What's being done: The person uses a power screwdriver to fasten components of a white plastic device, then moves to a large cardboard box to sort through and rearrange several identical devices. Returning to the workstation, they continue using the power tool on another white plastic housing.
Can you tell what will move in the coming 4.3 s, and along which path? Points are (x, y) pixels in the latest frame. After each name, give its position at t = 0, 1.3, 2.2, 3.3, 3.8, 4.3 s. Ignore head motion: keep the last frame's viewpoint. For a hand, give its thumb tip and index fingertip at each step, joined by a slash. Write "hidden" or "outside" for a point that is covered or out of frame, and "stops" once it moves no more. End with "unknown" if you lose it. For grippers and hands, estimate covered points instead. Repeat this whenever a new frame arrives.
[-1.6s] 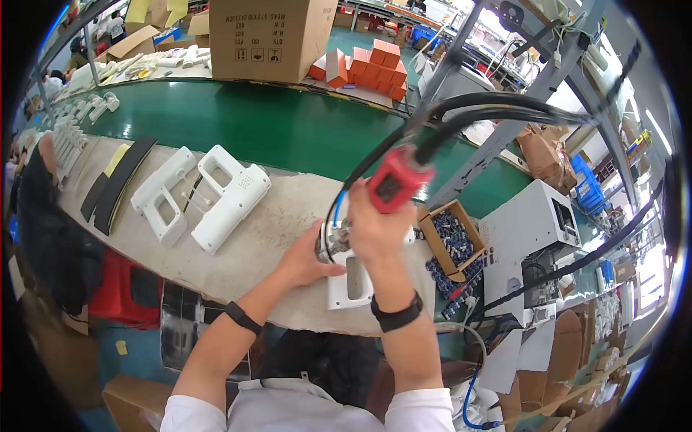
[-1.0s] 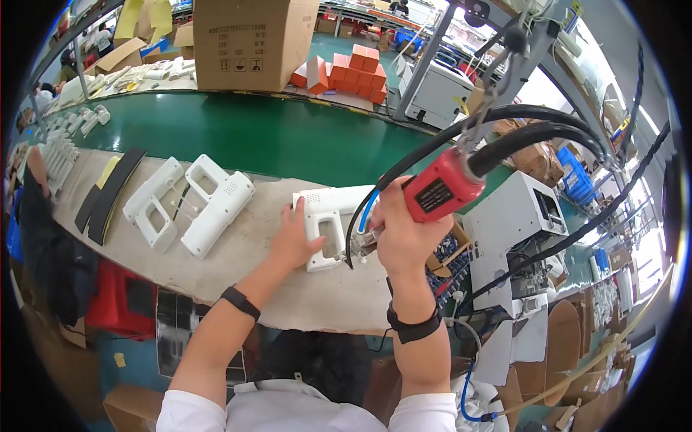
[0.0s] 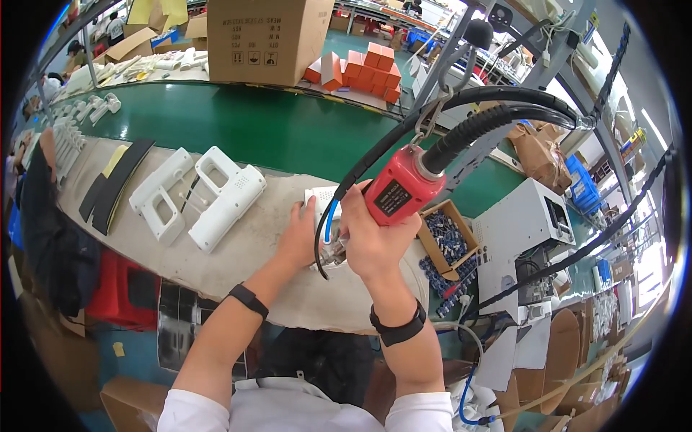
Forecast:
red power screwdriver: (398, 191) (407, 153) (467, 205) (427, 186) (449, 195) (386, 197)
white plastic gun-shaped housing: (227, 197) (227, 197) (246, 200) (270, 247) (268, 248) (263, 246)
left hand: (323, 239)/(309, 197) (410, 382)/(418, 370) (265, 271)/(251, 229) (338, 275)/(329, 248) (341, 269)/(327, 244) (330, 279)/(328, 232)
right hand: (349, 187)/(352, 193) (394, 187)/(406, 188) (423, 192)/(423, 195) (387, 175)/(387, 182) (400, 178)/(400, 183) (354, 194)/(356, 202)

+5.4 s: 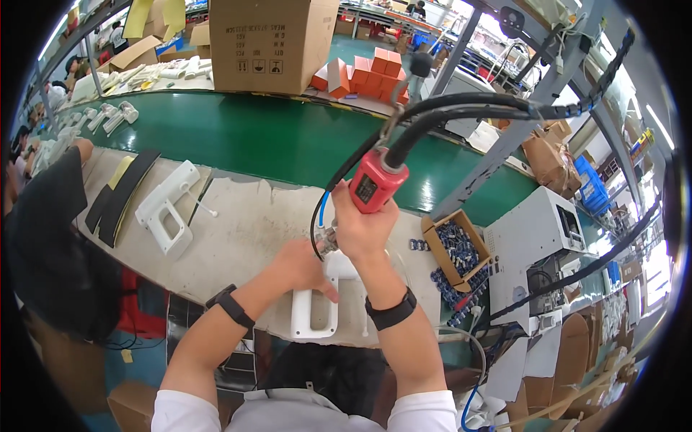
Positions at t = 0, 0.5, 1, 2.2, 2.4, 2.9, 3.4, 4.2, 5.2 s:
red power screwdriver: (373, 185) (394, 206) (443, 187) (392, 200) (358, 205) (462, 209) (382, 211) (417, 224) (347, 225)
white plastic gun-shaped housing: (327, 281) (326, 284) (342, 279) (349, 286) (341, 282) (346, 273) (350, 291) (342, 232) (377, 217)
left hand: (333, 297)/(323, 247) (344, 291)/(333, 246) (335, 293)/(315, 250) (342, 299)/(323, 244) (341, 299)/(324, 248) (343, 297)/(316, 243) (345, 300)/(321, 247) (333, 256)/(314, 215) (316, 245)/(298, 213)
right hand: (341, 181)/(349, 188) (357, 203)/(357, 214) (385, 175)/(386, 180) (345, 197)/(343, 203) (319, 206)/(323, 212) (405, 194)/(401, 193) (341, 211)/(347, 216) (384, 219)/(384, 224) (318, 222)/(323, 224)

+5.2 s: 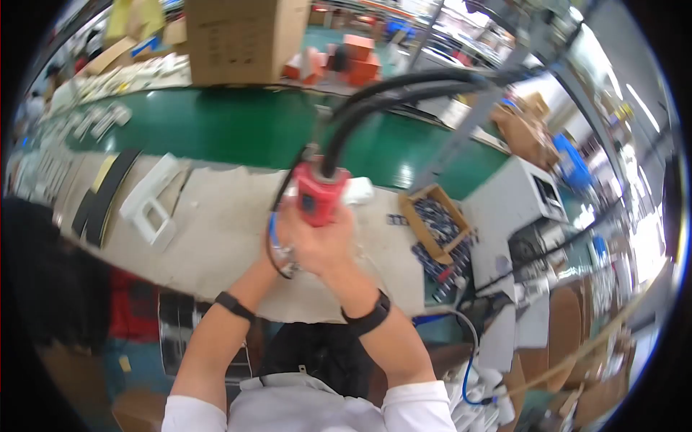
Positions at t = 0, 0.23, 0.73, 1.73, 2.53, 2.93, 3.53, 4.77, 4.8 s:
red power screwdriver: (318, 197) (402, 147) (401, 132) (456, 196) (443, 171) (395, 152) (428, 155) (358, 140) (352, 143)
white plastic gun-shaped housing: (351, 194) (281, 258) (422, 397) hidden hidden hidden hidden hidden hidden
white plastic gun-shaped housing: (149, 198) (149, 198) (149, 198) (148, 202) (252, 245) (253, 246) (251, 245) (300, 260) (298, 261)
left hand: (295, 227)/(274, 197) (273, 236)/(261, 201) (386, 379)/(408, 361) (151, 219)/(127, 218) (322, 251)/(310, 222) (323, 253)/(309, 234) (324, 251)/(309, 233) (306, 273)/(289, 232) (307, 273)/(290, 232)
right hand: (291, 195)/(295, 197) (372, 156)/(379, 156) (386, 171)/(401, 171) (406, 186)/(407, 185) (399, 158)/(398, 162) (354, 146)/(357, 151) (370, 149)/(373, 154) (315, 143)/(316, 150) (313, 144)/(314, 152)

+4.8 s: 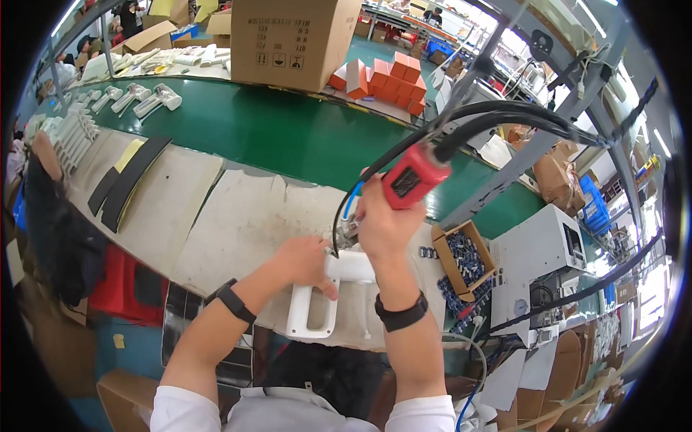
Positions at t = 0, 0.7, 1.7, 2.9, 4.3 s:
red power screwdriver: (411, 178) (442, 204) (411, 171) (357, 191) (467, 218)
white plastic gun-shaped housing: (327, 281) (327, 279) (342, 278) (340, 275) (341, 229)
left hand: (334, 295)/(322, 250) (342, 285)/(327, 248) (336, 287)/(325, 259) (338, 286)/(330, 251) (331, 251)/(310, 209)
right hand: (371, 173)/(370, 180) (392, 197)/(393, 202) (366, 164)/(369, 170) (326, 187)/(329, 197) (420, 206)/(419, 210)

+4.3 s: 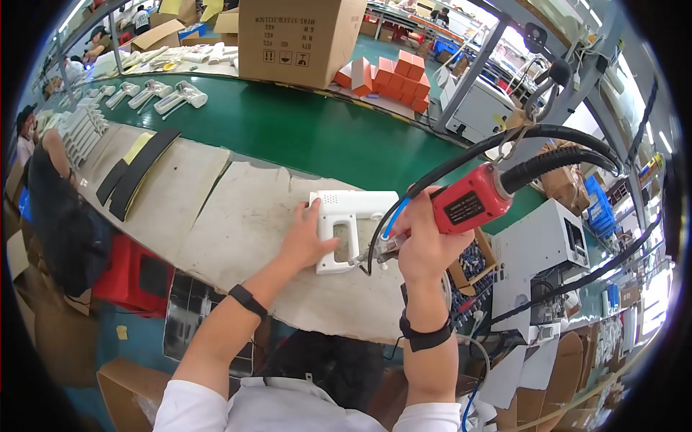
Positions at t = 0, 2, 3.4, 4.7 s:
red power screwdriver: (465, 203) (444, 168) (474, 211) (474, 211)
white plastic gun-shaped housing: (345, 218) outside hidden hidden
left hand: (334, 240)/(315, 199) (414, 430)/(441, 406) (229, 331)/(225, 333) (203, 338)/(196, 324)
right hand: (418, 189)/(417, 194) (448, 235)/(458, 231) (249, 314)/(244, 294) (263, 293)/(268, 271)

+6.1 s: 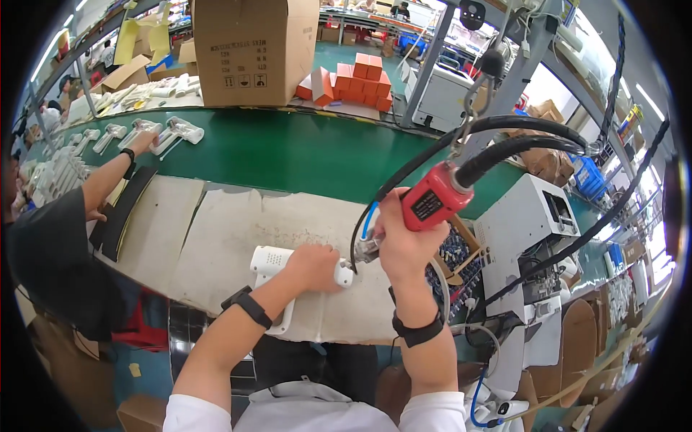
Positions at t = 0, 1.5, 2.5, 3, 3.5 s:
red power screwdriver: (431, 200) (430, 200) (408, 192) (366, 210) (351, 170)
white plastic gun-shaped housing: (277, 269) (300, 276) (316, 284) (318, 276) (330, 279)
left hand: (338, 291)/(332, 264) (302, 294)/(291, 258) (327, 288)/(314, 255) (316, 279)/(301, 247) (322, 292)/(303, 250)
right hand: (388, 193)/(392, 194) (369, 194)/(372, 195) (349, 190)/(350, 191) (328, 209)/(331, 211) (308, 172)/(313, 177)

